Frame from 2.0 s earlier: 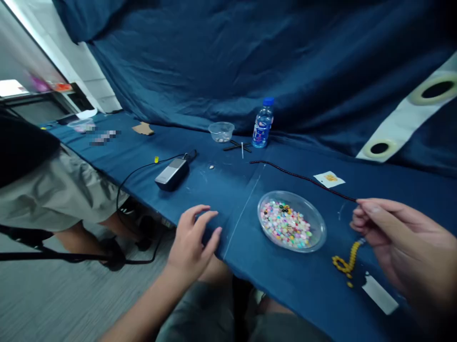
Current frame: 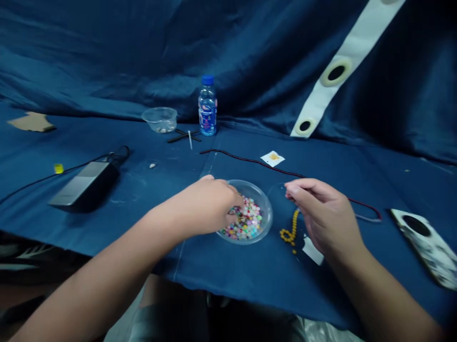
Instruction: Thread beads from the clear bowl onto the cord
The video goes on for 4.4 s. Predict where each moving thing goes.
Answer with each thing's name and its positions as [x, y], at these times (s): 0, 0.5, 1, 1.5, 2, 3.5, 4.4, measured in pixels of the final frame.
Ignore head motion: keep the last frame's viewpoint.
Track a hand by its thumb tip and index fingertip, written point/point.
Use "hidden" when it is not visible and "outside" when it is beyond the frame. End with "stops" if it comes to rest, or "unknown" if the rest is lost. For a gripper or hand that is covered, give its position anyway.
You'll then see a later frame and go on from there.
left hand: [235, 216]/[239, 216] [239, 214]/[245, 213] [237, 220]/[237, 219] [236, 219]/[236, 221] [236, 217]/[235, 223] [247, 196]/[249, 193] [249, 198]/[251, 194]
right hand: [290, 187]/[290, 187] [291, 185]/[290, 184] [291, 186]/[289, 185] [291, 185]/[289, 185] [291, 186]/[290, 185] [279, 200]/[276, 203] [275, 205]/[274, 206]

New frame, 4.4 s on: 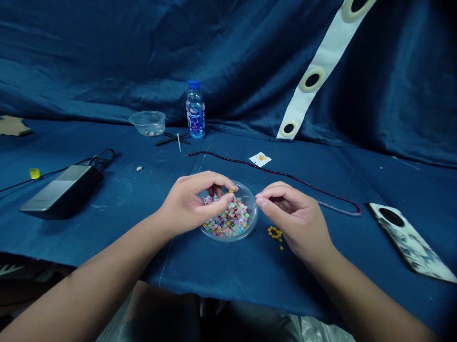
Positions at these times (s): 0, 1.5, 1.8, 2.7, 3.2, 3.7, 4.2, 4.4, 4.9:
clear cord strung with yellow beads: [275, 233] [289, 231] [287, 217] [280, 218] [283, 215] [283, 215] [279, 224] [276, 225] hidden
yellow bead: [231, 192] [232, 193] [232, 193] [235, 202] [237, 204] [237, 204] [241, 211] [241, 212] [264, 219]
left hand: [232, 196]/[235, 192] [230, 195]/[228, 191] [232, 193]/[234, 191] [235, 205]/[236, 201] [238, 209]/[241, 202] [239, 209]/[241, 201] [243, 214]/[245, 212] [245, 217]/[239, 217] [239, 209]/[242, 213]
right hand: [257, 201]/[256, 202] [262, 193]/[264, 196] [260, 203]/[263, 192] [264, 203]/[262, 204] [261, 207]/[260, 209] [260, 206]/[258, 209] [249, 212]/[246, 213] [248, 211]/[246, 212] [262, 221]/[251, 216]

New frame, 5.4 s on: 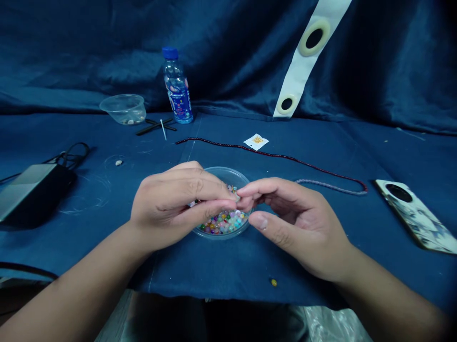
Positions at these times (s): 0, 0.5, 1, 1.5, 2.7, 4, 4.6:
clear cord strung with yellow beads: hidden hidden [276, 222] [278, 224] hidden [286, 218] [285, 218]
left hand: [234, 206]/[235, 208] [236, 201]/[238, 202] [210, 201]/[208, 206] [214, 203]/[215, 205] [216, 188]/[218, 189] [221, 201]/[225, 192] [225, 203]/[229, 197]
right hand: [242, 220]/[237, 198] [244, 205]/[241, 207] [257, 186]/[255, 190] [255, 185]/[253, 189] [254, 186]/[250, 190] [256, 201]/[253, 211] [254, 202]/[250, 211]

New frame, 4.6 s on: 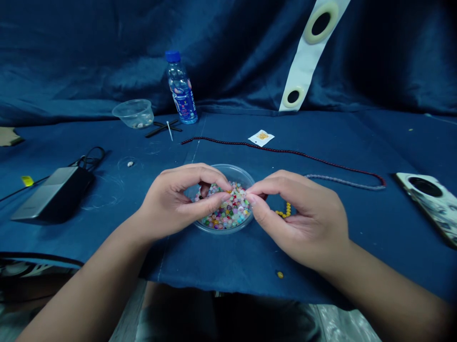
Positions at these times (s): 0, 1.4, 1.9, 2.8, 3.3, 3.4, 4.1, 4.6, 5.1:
clear cord strung with yellow beads: [286, 213] [276, 213] [279, 218] [287, 217] [287, 218] [286, 219] [282, 218] [285, 211] [288, 208]
yellow bead: [229, 190] hidden hidden [264, 223] stops
yellow bead: hidden hidden hidden hidden hidden hidden [225, 195] [223, 188] [223, 185]
left hand: [226, 199]/[230, 193] [231, 198]/[224, 183] [226, 192]/[230, 187] unknown
right hand: [254, 197]/[250, 206] [245, 205]/[244, 212] [357, 165]/[309, 182] [285, 163]/[282, 158] [274, 168]/[271, 165] [271, 172]/[269, 169] [266, 179]/[261, 183] [260, 195]/[253, 202] [260, 192]/[257, 200]

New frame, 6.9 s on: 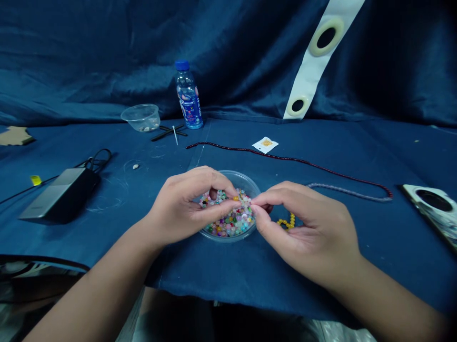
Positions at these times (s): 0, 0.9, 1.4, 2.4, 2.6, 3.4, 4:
clear cord strung with yellow beads: [288, 223] [285, 228] [283, 228] [287, 229] [288, 229] [287, 230] [299, 208]
yellow bead: [236, 199] [245, 223] [240, 252] stops
left hand: [239, 207]/[236, 199] [240, 216]/[241, 216] [237, 207]/[237, 207] [216, 189]/[220, 190] unknown
right hand: [260, 206]/[253, 212] [253, 222]/[242, 219] [245, 225]/[242, 231] [264, 190]/[260, 193] [263, 190]/[261, 194] [265, 190]/[261, 194] [268, 192]/[264, 201]

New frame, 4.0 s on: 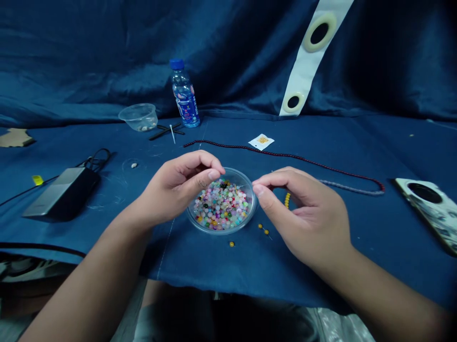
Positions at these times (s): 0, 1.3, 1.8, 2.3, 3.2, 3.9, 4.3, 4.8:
clear cord strung with yellow beads: [287, 201] [284, 207] [284, 207] [283, 207] [283, 207] [283, 207] [283, 207] [277, 219]
yellow bead: hidden [229, 187] [230, 188] [230, 189] [230, 188] [230, 188] [231, 189] [236, 200]
left hand: [224, 177]/[225, 178] [230, 198]/[230, 187] [231, 198]/[230, 189] [232, 201]/[231, 190] [232, 200]/[229, 189] [232, 200]/[231, 189] [233, 200]/[232, 189] [238, 210]/[237, 202]
right hand: [259, 187]/[255, 195] [261, 194]/[254, 198] [260, 194]/[254, 198] [259, 195]/[252, 199] [261, 194]/[252, 199] [261, 194]/[252, 199] [260, 195]/[253, 200] [248, 200]/[242, 208]

